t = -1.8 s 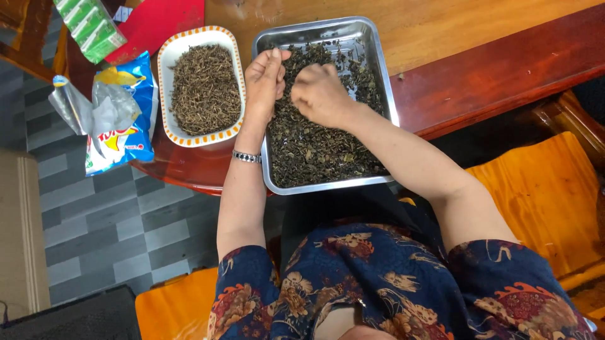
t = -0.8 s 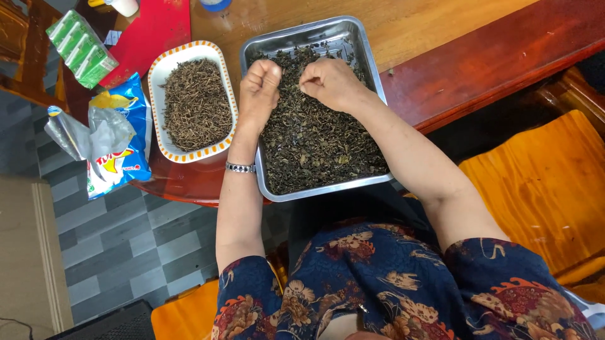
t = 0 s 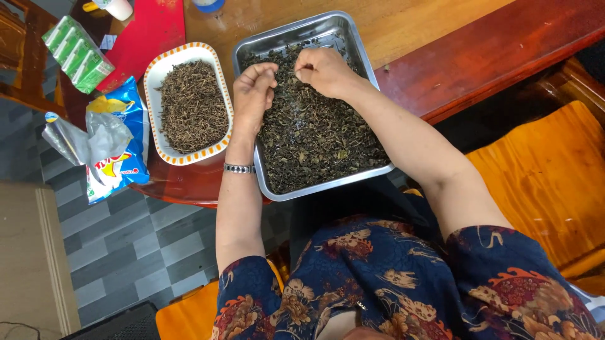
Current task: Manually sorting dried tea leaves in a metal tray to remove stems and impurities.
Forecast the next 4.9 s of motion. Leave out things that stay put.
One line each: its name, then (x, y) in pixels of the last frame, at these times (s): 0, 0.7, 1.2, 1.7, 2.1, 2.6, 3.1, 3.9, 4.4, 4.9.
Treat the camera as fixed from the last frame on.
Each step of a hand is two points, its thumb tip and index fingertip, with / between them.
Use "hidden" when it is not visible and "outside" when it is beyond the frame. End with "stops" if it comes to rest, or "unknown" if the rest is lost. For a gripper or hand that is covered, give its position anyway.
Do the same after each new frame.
left hand: (271, 71)/(277, 66) (280, 83)/(289, 76) (277, 80)/(280, 74) (275, 78)/(277, 72) (274, 77)/(277, 72) (271, 69)/(277, 66) (288, 79)/(280, 83) (261, 73)/(256, 74) (257, 76)/(264, 66) (255, 76)/(262, 65)
right hand: (297, 73)/(296, 76) (273, 85)/(274, 83) (306, 101)/(301, 97) (290, 100)/(284, 91) (289, 71)/(282, 74) (287, 43)/(277, 72) (288, 41)/(269, 81) (280, 66)/(274, 74) (286, 86)/(284, 80) (288, 72)/(286, 75)

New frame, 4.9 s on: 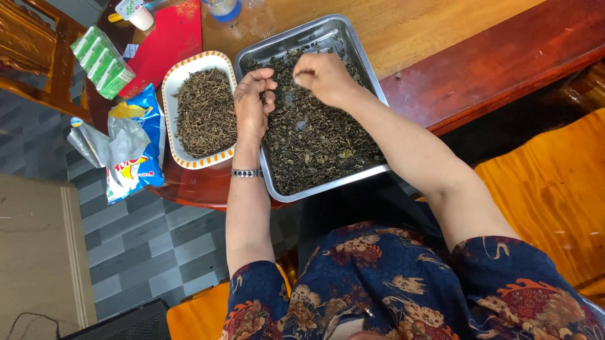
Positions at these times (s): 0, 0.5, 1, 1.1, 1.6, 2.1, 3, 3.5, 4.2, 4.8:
left hand: (265, 83)/(271, 72) (270, 74)/(279, 74) (278, 77)/(281, 76) (276, 76)/(279, 75) (275, 74)/(279, 75) (282, 77)/(280, 65) (271, 76)/(267, 80) (285, 83)/(285, 82) (263, 71)/(261, 77) (265, 75)/(267, 66)
right hand: (297, 79)/(295, 82) (297, 55)/(288, 74) (287, 112)/(296, 108) (288, 129)/(286, 107) (294, 85)/(288, 86) (294, 84)/(289, 81) (293, 81)/(287, 83) (286, 85)/(293, 91) (290, 108)/(292, 95) (293, 88)/(286, 85)

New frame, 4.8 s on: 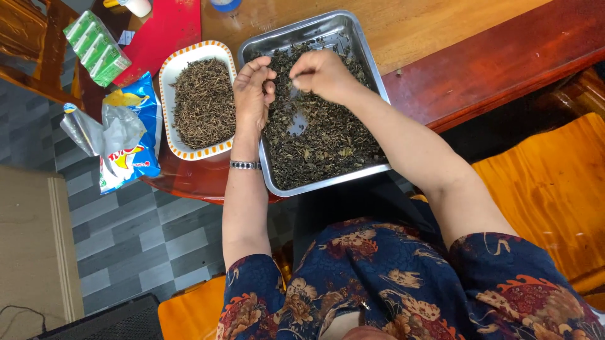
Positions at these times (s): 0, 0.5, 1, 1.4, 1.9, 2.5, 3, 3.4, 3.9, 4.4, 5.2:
left hand: (266, 67)/(269, 58) (270, 65)/(279, 63) (291, 75)/(289, 68) (283, 70)/(283, 65) (284, 71)/(284, 67) (283, 72)/(284, 67) (286, 74)/(287, 65) (292, 74)/(292, 69) (286, 67)/(286, 61) (286, 69)/(286, 64) (290, 75)/(290, 70)
right hand: (295, 82)/(288, 78) (298, 59)/(289, 64) (301, 49)/(289, 65) (295, 85)/(296, 81) (306, 118)/(302, 108) (299, 58)/(293, 62) (307, 45)/(292, 62) (312, 37)/(288, 54) (284, 106)/(295, 77) (298, 94)/(294, 85) (308, 47)/(293, 64)

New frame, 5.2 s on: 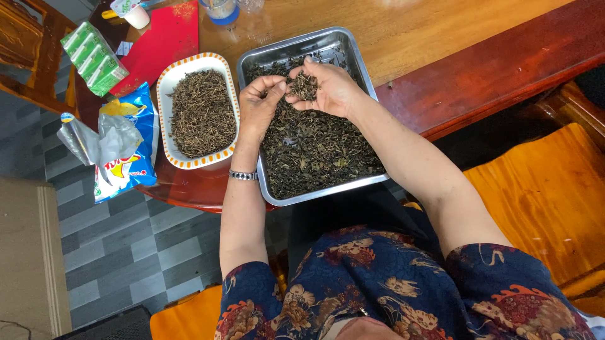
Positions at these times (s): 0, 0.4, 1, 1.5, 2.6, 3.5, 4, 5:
left hand: (285, 85)/(286, 80) (302, 99)/(300, 88) (298, 94)/(295, 87) (291, 85)/(291, 83) (287, 81)/(284, 86) (198, 92)/(207, 102) (284, 86)/(277, 106) (289, 97)/(294, 86)
right hand: (303, 58)/(289, 75) (307, 53)/(290, 70) (307, 54)/(291, 70) (297, 76)/(294, 76) (297, 115)/(294, 102) stops

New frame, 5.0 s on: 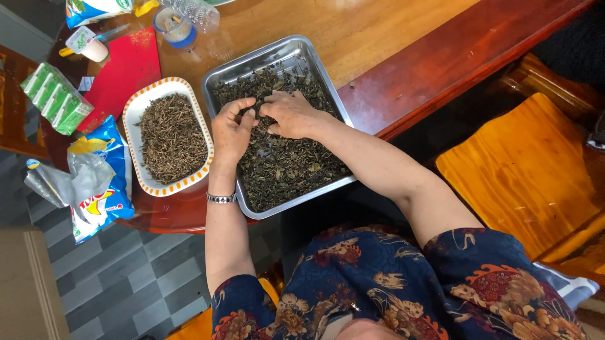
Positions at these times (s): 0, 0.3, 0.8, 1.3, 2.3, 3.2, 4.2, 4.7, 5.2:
left hand: (251, 111)/(255, 100) (252, 111)/(257, 100) (251, 90)/(257, 80) (240, 97)/(245, 87) (236, 100)/(241, 89) (243, 101)/(245, 90) (244, 101)/(246, 90) (247, 101)/(249, 92) (254, 102)/(256, 94)
right hand: (268, 129)/(263, 114) (269, 130)/(263, 115) (267, 131)/(260, 119) (270, 99)/(266, 98) (247, 129)/(246, 110) (265, 115)/(265, 115) (267, 120)/(266, 116) (267, 120)/(266, 115) (270, 133)/(250, 107)

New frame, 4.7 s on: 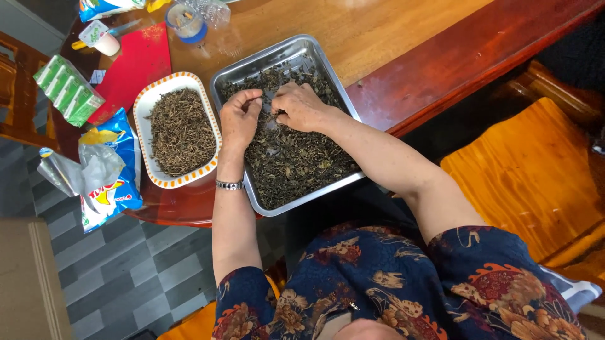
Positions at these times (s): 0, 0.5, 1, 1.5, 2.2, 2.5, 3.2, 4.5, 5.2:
left hand: (258, 99)/(261, 90) (265, 100)/(268, 93) (267, 100)/(271, 91) (268, 95)/(265, 79) (260, 97)/(253, 83) (253, 96)/(249, 81) (247, 96)/(247, 82) (260, 95)/(260, 97) (247, 89)/(249, 97)
right hand: (277, 118)/(276, 113) (280, 131)/(262, 105) (285, 108)/(275, 98) (263, 88)/(263, 74) (261, 80)/(262, 89) (280, 78)/(276, 79) (268, 110)/(270, 106) (266, 102)/(266, 102) (269, 99)/(267, 97)

